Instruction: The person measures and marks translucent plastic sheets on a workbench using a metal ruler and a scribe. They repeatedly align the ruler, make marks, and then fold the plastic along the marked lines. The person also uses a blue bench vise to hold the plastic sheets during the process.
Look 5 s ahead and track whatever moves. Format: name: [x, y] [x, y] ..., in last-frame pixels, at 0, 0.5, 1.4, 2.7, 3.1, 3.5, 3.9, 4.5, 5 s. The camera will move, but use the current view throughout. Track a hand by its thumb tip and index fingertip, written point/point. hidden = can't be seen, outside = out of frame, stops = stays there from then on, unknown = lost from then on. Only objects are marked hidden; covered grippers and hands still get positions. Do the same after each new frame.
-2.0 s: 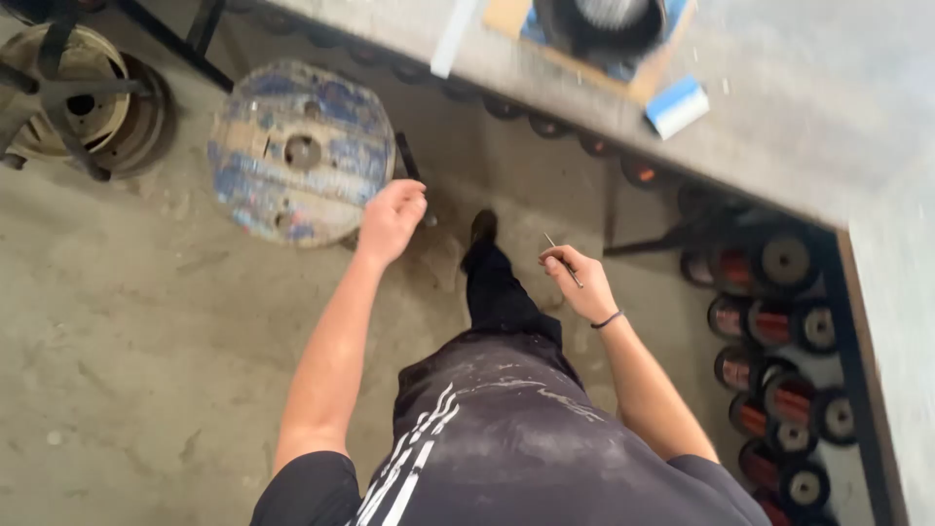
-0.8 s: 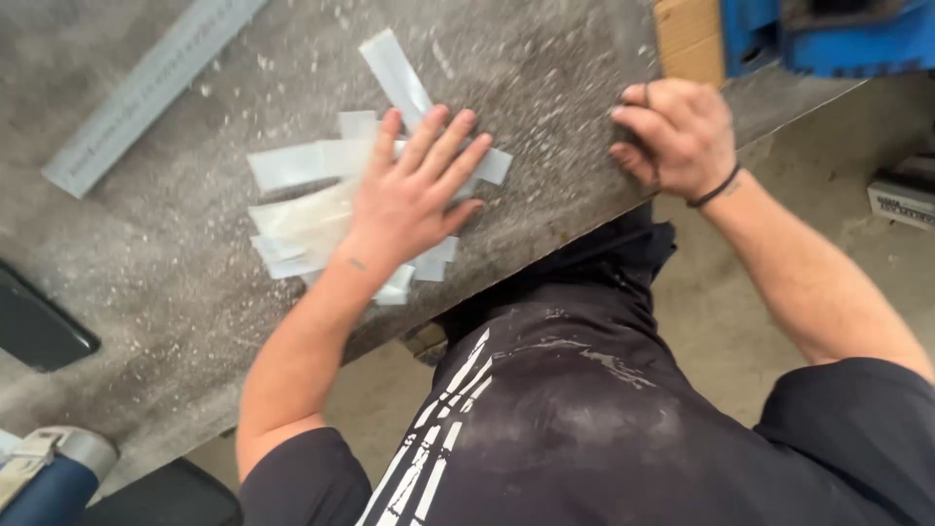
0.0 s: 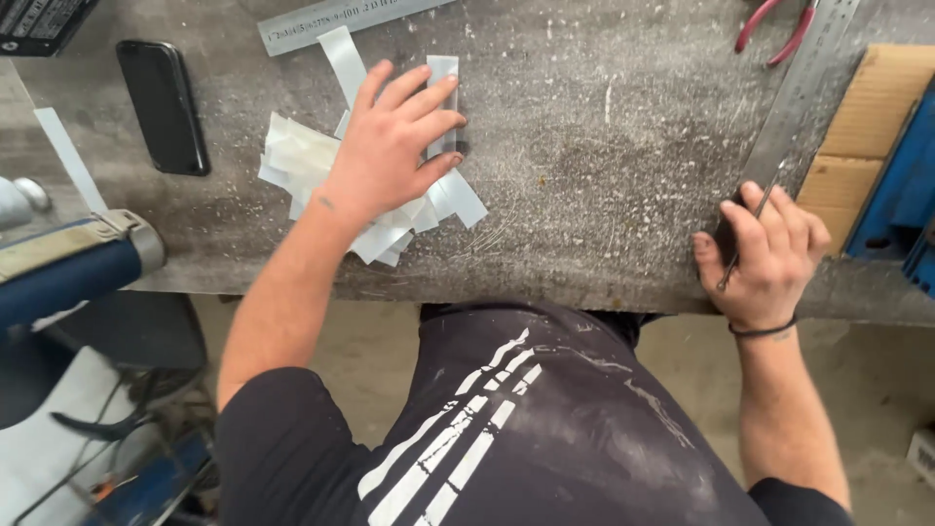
long metal nail scribe: [748, 228] [681, 281] hidden [768, 262] [805, 189] [780, 182] [783, 183] [766, 203] [748, 215]
short steel ruler: [796, 95] [727, 162] [663, 165] [679, 172] [678, 173] [675, 173] [658, 180] [649, 183] [639, 189]
translucent plastic strip: [441, 105] [535, 145] [605, 159] [674, 161] [677, 160] [683, 156] [674, 160] hidden hidden
left hand: [454, 161]/[456, 122] [562, 145]/[540, 59] [597, 152]/[597, 127] [632, 212]/[653, 158] [637, 209]/[662, 154] [628, 206]/[664, 149] [634, 203]/[662, 148] [636, 195]/[659, 153] [636, 192]/[649, 158]
right hand: [697, 234]/[727, 211] [636, 291]/[659, 264] [604, 311]/[628, 266] [707, 249]/[737, 243] [722, 165]/[758, 175] [719, 141]/[737, 159] [707, 148]/[721, 161] [700, 157]/[714, 175] [694, 169]/[713, 191]

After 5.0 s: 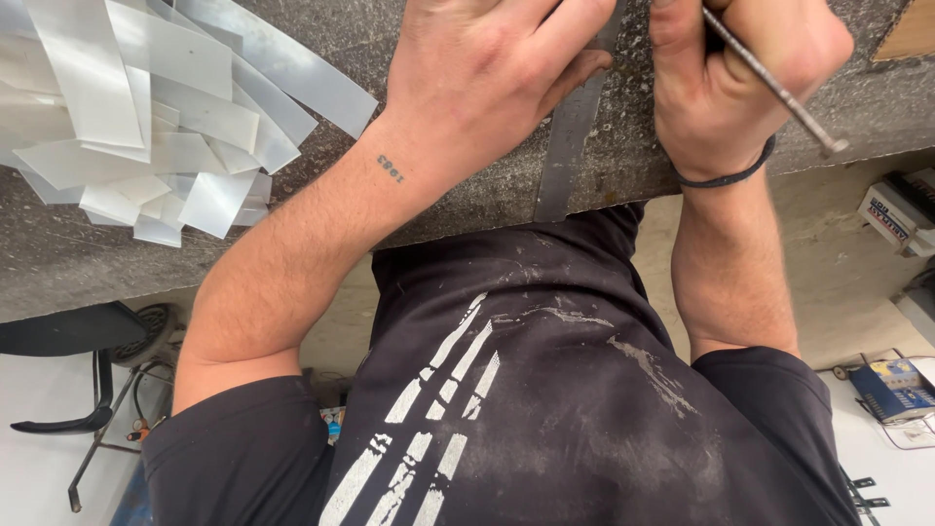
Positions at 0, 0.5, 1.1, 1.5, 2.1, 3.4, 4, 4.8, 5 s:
long metal nail scribe: [760, 70] [712, 92] [800, 39] [719, 98] [727, 25] [792, 96] stops
short steel ruler: [587, 66] [590, 64] [593, 65] [598, 69] [690, 77] [836, 78] stops
translucent plastic strip: hidden hidden hidden hidden [538, 87] [569, 226] [542, 245] [543, 250] [553, 256]
left hand: [576, 58]/outside [586, 51]/outside [576, 66]/outside [580, 65]/[594, 2] [529, 206]/[542, 127] [543, 249]/[565, 175] [542, 221]/[544, 194] [540, 228]/[538, 217] [550, 242]/[551, 228]
right hand: outside/[692, 33] [658, 28]/[659, 36] outside/[707, 17] [658, 29]/[662, 34] [670, 92]/[674, 60] [575, 204]/[608, 170] [554, 210]/[567, 194] [549, 214]/[577, 211] [548, 241]/[583, 230]

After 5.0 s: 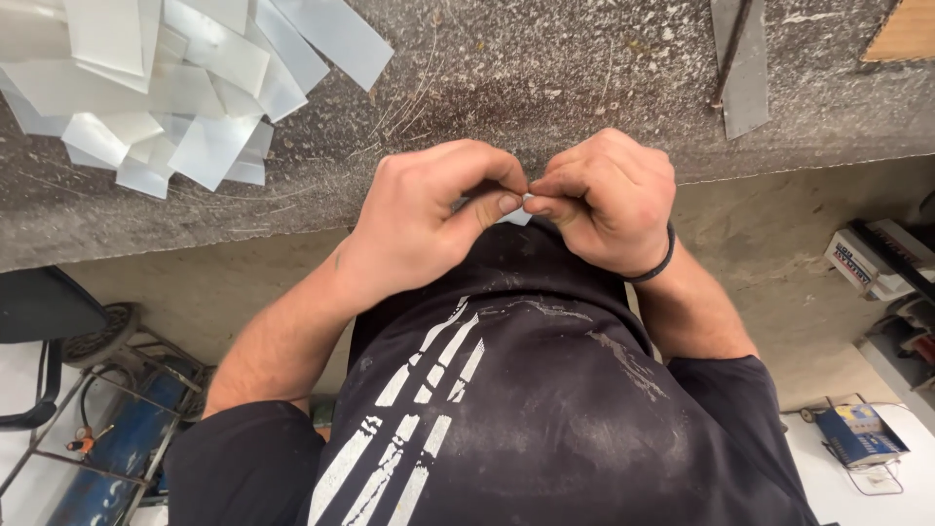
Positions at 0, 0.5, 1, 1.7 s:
translucent plastic strip: [519, 212] [570, 184] [630, 151] [707, 149]
left hand: [515, 197]/[514, 183] [517, 183]/[523, 177] [586, 142]/[602, 127] [660, 109]/[670, 118]
right hand: [515, 199]/[547, 186] [518, 197]/[557, 180] [642, 193]/[704, 152] [724, 203]/[764, 183]

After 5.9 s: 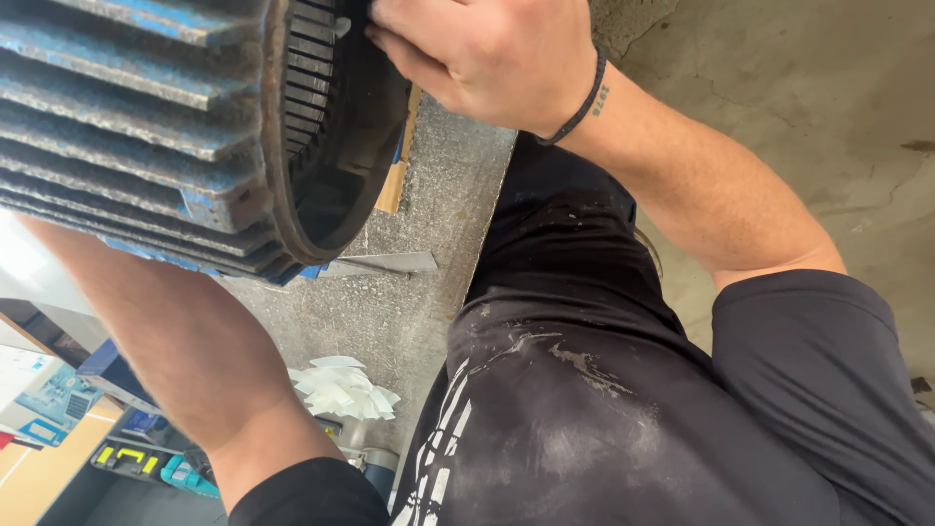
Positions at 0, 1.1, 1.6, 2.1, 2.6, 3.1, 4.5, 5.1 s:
long metal nail scribe: [365, 264] [365, 264] [365, 264] [365, 264] [365, 264] [322, 185] [465, 255] [334, 231]
short steel ruler: [358, 264] [358, 264] [358, 264] [358, 264] [305, 193] [295, 191] [343, 179] [338, 226]
translucent plastic strip: hidden hidden [262, 434] [342, 314] [364, 278] [354, 277] [348, 231] [354, 232]
right hand: [392, 35]/[392, 16] [385, 33]/[414, 40] [356, 229]/[367, 235] [339, 231]/[318, 240] [355, 216]/[328, 219] [309, 225]/[306, 196] [420, 243]/[404, 229] [335, 293]/[334, 269]

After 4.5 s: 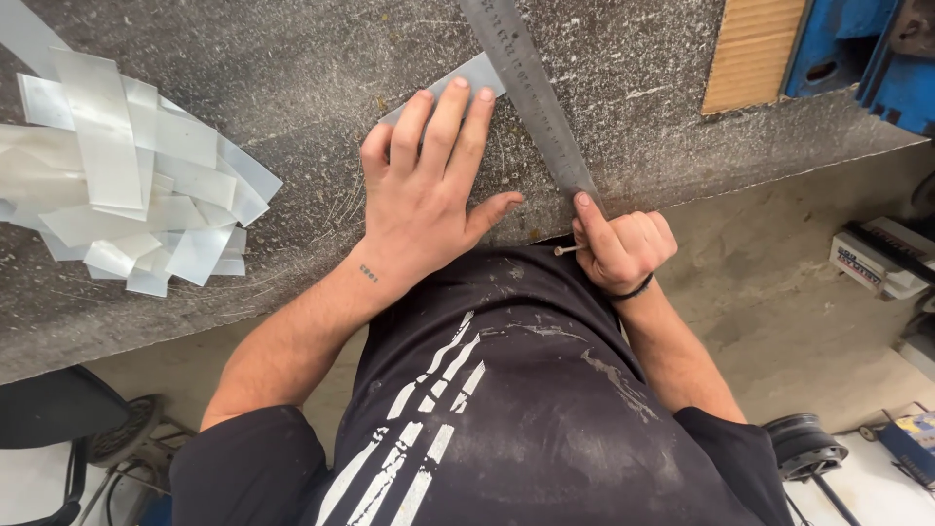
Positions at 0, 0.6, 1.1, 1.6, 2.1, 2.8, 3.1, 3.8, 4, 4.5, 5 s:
long metal nail scribe: [584, 247] [601, 146] [623, 9] [566, 58] [577, 58] [591, 43] [586, 49] [569, 74] [569, 86] [586, 127] [589, 68]
short steel ruler: [519, 61] [487, 92] [485, 95] [481, 76] [487, 78] [498, 90] [500, 95] [501, 103] stops
translucent plastic strip: [450, 91] [448, 98] [445, 91] [433, 99] [434, 100] [433, 102] [434, 106] [431, 105] [425, 104] [420, 98] [426, 94]
left hand: [519, 190]/[482, 98] [510, 179]/[493, 105] [509, 174]/[477, 99] [510, 169]/[477, 93] [504, 180]/[475, 84] [503, 173]/[473, 85] [510, 172]/[475, 91] [509, 175]/[480, 89] [509, 173]/[479, 86] stops
right hand: [576, 212]/[580, 192] [590, 211]/[584, 182] [520, 26]/[538, 31] [514, 54]/[518, 24] [517, 49]/[516, 12] [514, 36]/[514, 26] [515, 38]/[516, 29] [502, 60]/[504, 37] [494, 62]/[500, 47] [514, 92]/[526, 90] [500, 39]/[518, 39]

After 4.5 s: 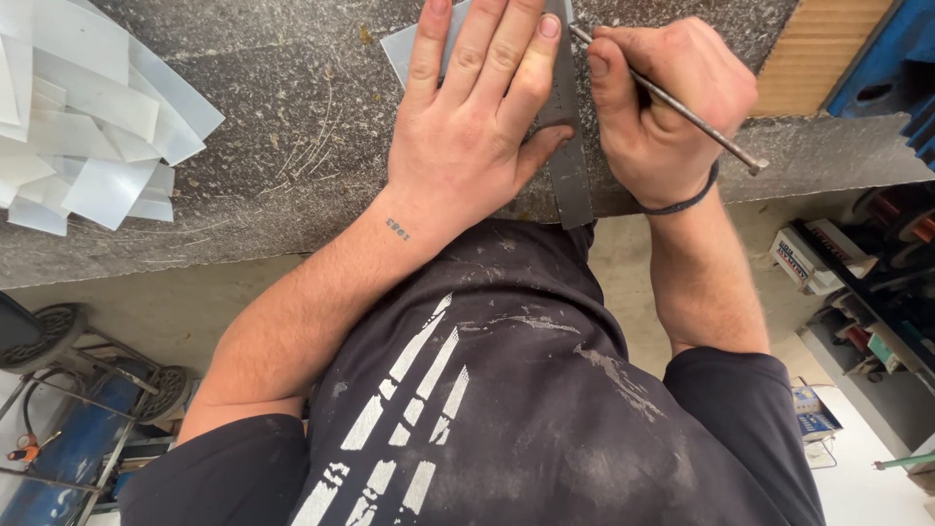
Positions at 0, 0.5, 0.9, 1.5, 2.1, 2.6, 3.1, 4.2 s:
long metal nail scribe: [668, 98] [693, 29] [654, 79] [699, 56] [695, 58] [691, 58] [681, 83] [580, 206]
short steel ruler: [560, 66] [559, 58] [550, 60] [558, 62] [566, 64] [564, 59] [560, 65] outside
left hand: [554, 133]/[547, 22] [550, 131]/[538, 29] [545, 130]/[540, 21] [555, 127]/[550, 24] [554, 136]/[557, 32] [553, 130]/[555, 23] [545, 124]/[551, 21] outside
right hand: [598, 42]/[607, 43] outside [589, 23]/[596, 15] [615, 11]/outside [617, 11]/outside outside [609, 30]/[612, 22] [561, 169]/[566, 156]

